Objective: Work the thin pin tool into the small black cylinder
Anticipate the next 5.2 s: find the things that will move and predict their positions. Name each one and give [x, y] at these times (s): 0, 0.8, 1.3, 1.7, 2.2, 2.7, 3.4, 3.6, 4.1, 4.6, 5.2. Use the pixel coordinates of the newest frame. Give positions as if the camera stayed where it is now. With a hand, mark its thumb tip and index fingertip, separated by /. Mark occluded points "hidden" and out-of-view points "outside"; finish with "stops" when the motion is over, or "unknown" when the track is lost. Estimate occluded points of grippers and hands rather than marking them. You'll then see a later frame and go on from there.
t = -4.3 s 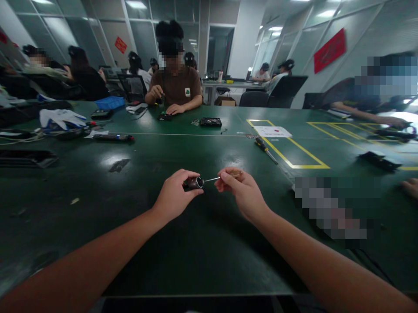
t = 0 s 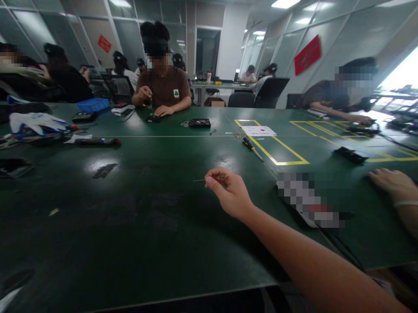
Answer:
thin pin tool with clear handle: [209, 179] [210, 176] [220, 171] [216, 185] [207, 189] [205, 189] [209, 186] [208, 186] [204, 190] stops
small black cylinder: hidden hidden [171, 167] [191, 188] [189, 185] stops
right hand: [207, 179]/[205, 181] [209, 177]/[207, 178] [223, 167]/[220, 168] [213, 181]/[214, 184] [204, 192]/[202, 194] [204, 193]/[202, 194] [205, 188]/[205, 189] [205, 188]/[205, 190] [202, 193]/[201, 195] stops

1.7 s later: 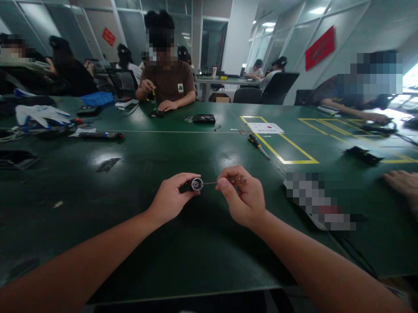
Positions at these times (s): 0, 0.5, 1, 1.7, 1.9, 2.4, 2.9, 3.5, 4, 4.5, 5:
thin pin tool with clear handle: [222, 182] [213, 186] [210, 186] [214, 182] [213, 183] [209, 187] [208, 186] [209, 185] [207, 185] [210, 183] [211, 183]
left hand: [198, 191]/[200, 177] [197, 189]/[199, 174] [196, 187]/[199, 174] [195, 188]/[199, 174] [195, 188]/[199, 174] [193, 185]/[197, 173] [191, 184]/[197, 173] stops
right hand: [220, 178]/[219, 181] [209, 189]/[208, 191] [209, 190]/[207, 191] [210, 184]/[210, 186] [210, 185]/[210, 187] [207, 190]/[205, 192] [207, 189]/[205, 191] [206, 189]/[204, 190] [207, 189]/[204, 189] [207, 186]/[206, 188] [209, 186]/[207, 187]

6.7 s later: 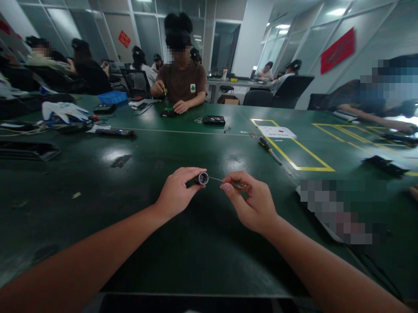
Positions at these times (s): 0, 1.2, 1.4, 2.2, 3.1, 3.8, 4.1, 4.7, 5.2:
thin pin tool with clear handle: [227, 182] [225, 182] [221, 186] [227, 175] [226, 174] [225, 179] [231, 175] stops
right hand: [224, 185]/[223, 186] [223, 185]/[220, 186] [219, 192]/[215, 191] [226, 173]/[226, 176] [229, 167]/[230, 171] [225, 179]/[223, 181] [229, 169]/[228, 173] [230, 170]/[229, 173] [228, 174]/[227, 176]

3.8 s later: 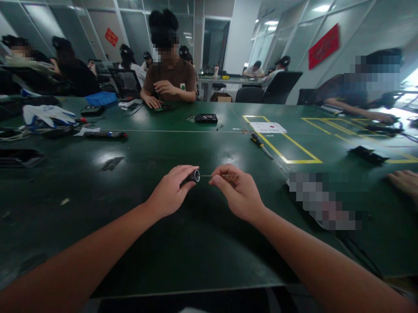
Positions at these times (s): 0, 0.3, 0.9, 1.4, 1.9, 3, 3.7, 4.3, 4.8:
right hand: [215, 176]/[213, 178] [219, 166]/[218, 170] [220, 167]/[219, 170] [218, 171]/[217, 173] [220, 165]/[220, 168] [219, 171]/[217, 173] [214, 175]/[213, 176] [220, 167]/[219, 171] [217, 170]/[217, 173]

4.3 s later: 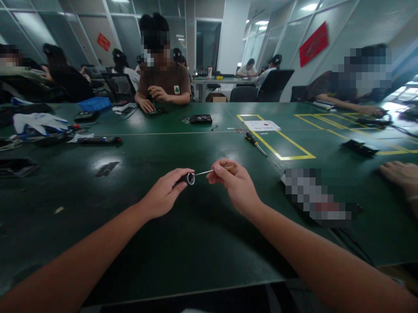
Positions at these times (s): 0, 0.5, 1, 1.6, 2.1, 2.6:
thin pin tool with clear handle: [214, 170] [211, 173] [206, 179] [216, 169] [209, 176] [214, 169]
left hand: [185, 182]/[193, 173] [183, 179]/[191, 175] [183, 179]/[191, 175] [182, 178]/[189, 172] [182, 178]/[188, 173] [185, 182]/[184, 185]
right hand: [212, 167]/[212, 171] [209, 170]/[209, 173] [202, 180]/[201, 181] [216, 166]/[215, 169] [208, 175]/[207, 178] [213, 168]/[212, 171]

